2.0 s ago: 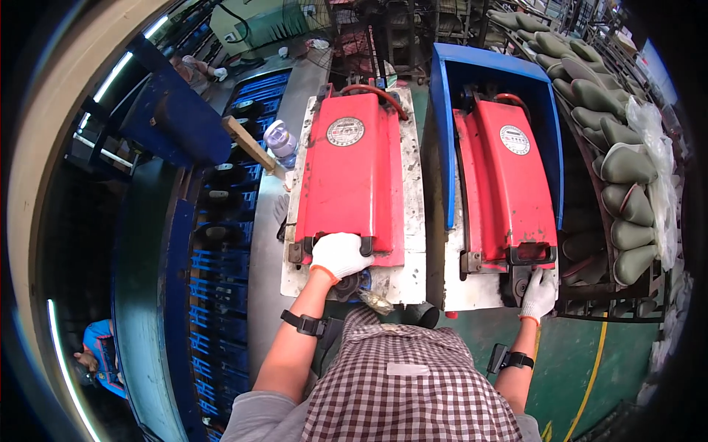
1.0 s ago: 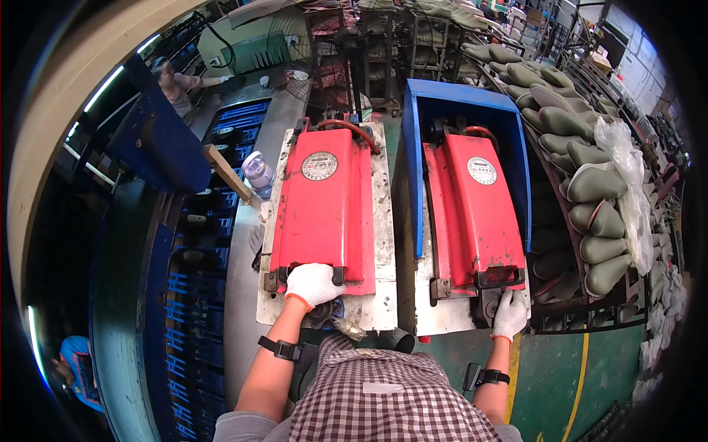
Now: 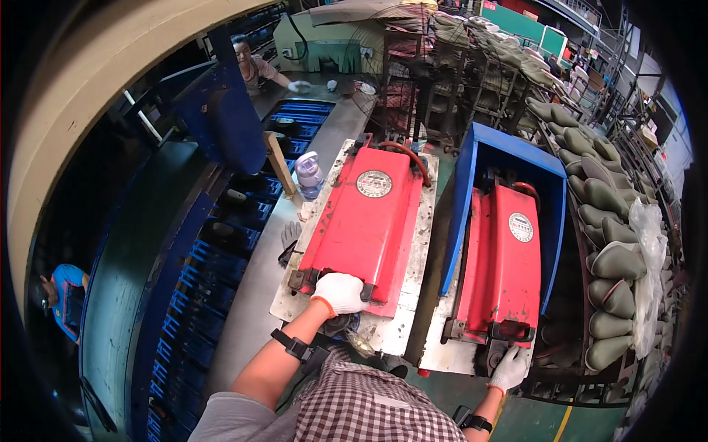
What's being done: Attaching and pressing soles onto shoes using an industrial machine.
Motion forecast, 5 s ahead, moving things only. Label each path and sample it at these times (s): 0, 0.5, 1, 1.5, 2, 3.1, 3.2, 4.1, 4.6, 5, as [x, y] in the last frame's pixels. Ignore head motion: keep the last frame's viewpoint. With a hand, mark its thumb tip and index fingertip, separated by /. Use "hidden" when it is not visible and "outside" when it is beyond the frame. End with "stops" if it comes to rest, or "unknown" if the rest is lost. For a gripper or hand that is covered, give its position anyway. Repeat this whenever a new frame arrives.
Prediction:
red press lid: [363, 227] [362, 228] [362, 227] [362, 228] [362, 228] [361, 227] [362, 228] [364, 226] [345, 219] [334, 195]
left hand: [367, 305]/[352, 296] [367, 306]/[351, 297] [367, 306]/[350, 298] [368, 308]/[351, 298] [367, 306]/[351, 298] [366, 306]/[351, 298] [368, 307]/[351, 298] [372, 302]/[361, 295] [365, 230]/[366, 179] [279, 272]/[273, 246]
right hand: [517, 345]/[518, 350] [518, 345]/[518, 350] [521, 345]/[523, 348] [520, 346]/[520, 349] [520, 346]/[522, 349] [521, 346]/[521, 350] [521, 347]/[522, 350] [307, 360]/[312, 362] [345, 260]/[363, 242] [378, 249]/[380, 233]

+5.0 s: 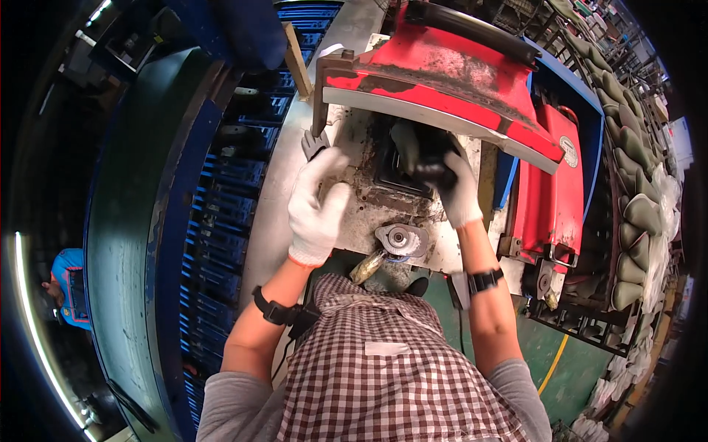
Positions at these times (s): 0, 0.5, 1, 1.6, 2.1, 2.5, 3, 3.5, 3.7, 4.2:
black leather shoe: [423, 160] [289, 202] [221, 169] hidden hidden hidden hidden hidden hidden hidden
left hand: [347, 187]/[329, 151] [277, 203]/[283, 195] [231, 166]/[225, 167] [246, 254]/[232, 253] [263, 258]/[244, 253] [260, 250]/[234, 249] [257, 245]/[238, 249] stops
right hand: [451, 154]/[443, 136] [397, 223]/[399, 200] [416, 228]/[414, 220] [420, 224]/[422, 227] [416, 221]/[421, 222] stops

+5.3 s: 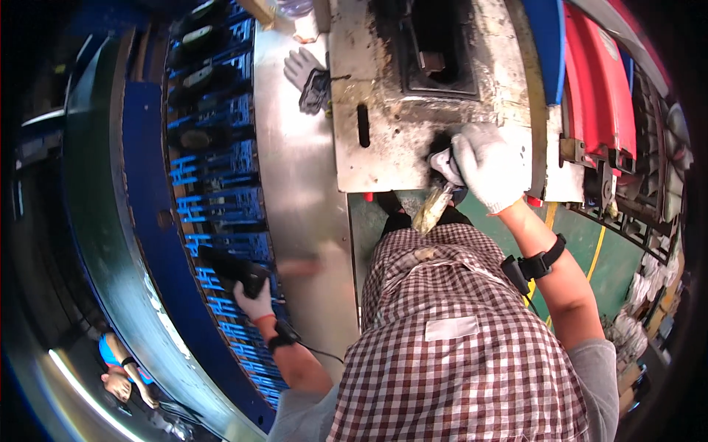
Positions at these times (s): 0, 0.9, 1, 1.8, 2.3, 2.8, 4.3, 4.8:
red press lid: hidden hidden hidden [475, 7] [441, 23] [471, 21] [437, 15] [437, 15]
black leather shoe: [234, 271] [426, 33] [424, 34] hidden hidden hidden hidden hidden
black leather shoe: hidden hidden hidden hidden hidden hidden [586, 139] [597, 180]
tape-wrapped locking lever: [433, 209] [433, 209] [433, 209] [433, 209] [459, 224] [511, 196] hidden hidden
left hand: [242, 281]/[242, 272] [284, 13]/outside unknown
right hand: [458, 155]/[463, 140] [405, 49]/[431, 10] [407, 49]/[432, 11] [453, 224]/[437, 204] [434, 205]/[406, 204] [597, 184]/[598, 176] [618, 185]/[593, 158] unknown

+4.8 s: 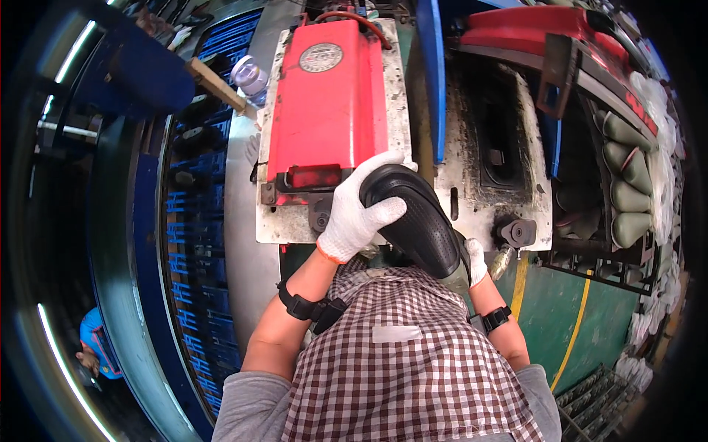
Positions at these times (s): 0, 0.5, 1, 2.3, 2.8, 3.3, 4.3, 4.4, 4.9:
black leather shoe: [415, 219] [317, 218] [232, 239] hidden hidden hidden hidden hidden hidden
left hand: [408, 203]/[394, 154] [249, 203]/[255, 165] [214, 240]/[222, 231] [357, 200]/[338, 193] stops

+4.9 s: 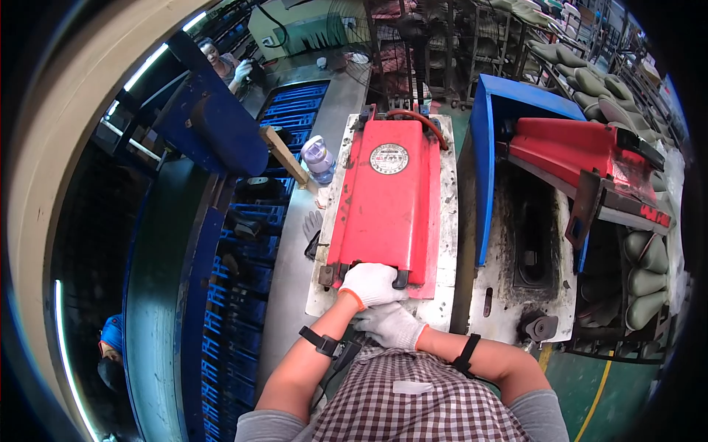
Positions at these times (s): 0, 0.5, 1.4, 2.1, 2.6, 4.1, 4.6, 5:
right hand: [371, 332]/[358, 327] [371, 332]/[359, 328] [371, 331]/[360, 326] [371, 331]/[360, 326] [372, 334]/[362, 327] [371, 332]/[360, 327] [372, 332]/[361, 327] [387, 329]/[380, 321]

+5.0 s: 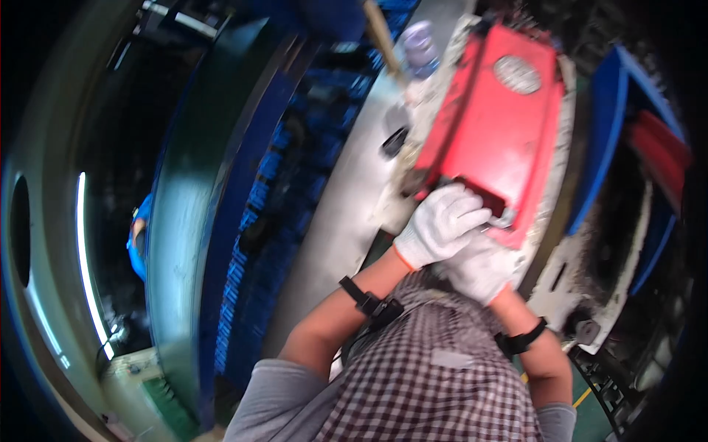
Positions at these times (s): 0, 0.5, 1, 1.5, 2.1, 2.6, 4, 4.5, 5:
red press lid: [496, 127] [483, 119] stops
red press lid: [662, 155] [662, 155] [662, 155] [662, 155] [662, 155] hidden [622, 210] [618, 219] [618, 219]
black leather shoe: hidden [273, 231] [275, 225] [352, 210] [617, 246] [623, 223] hidden hidden hidden
tape-wrapped locking lever: hidden hidden hidden [564, 349] [564, 349] [564, 349] [583, 354] hidden hidden
left hand: [472, 230]/[483, 209] [272, 234]/[269, 240] [259, 222]/[270, 217] [328, 255]/[361, 218] [602, 225]/[604, 145] unknown
right hand: [450, 263]/[446, 251] [472, 277]/[462, 265] [474, 280]/[463, 266] [461, 277]/[457, 264] [604, 254]/[629, 240] [606, 243]/[630, 228] [587, 354]/[588, 346] [602, 315]/[606, 318] [604, 318]/[613, 316]

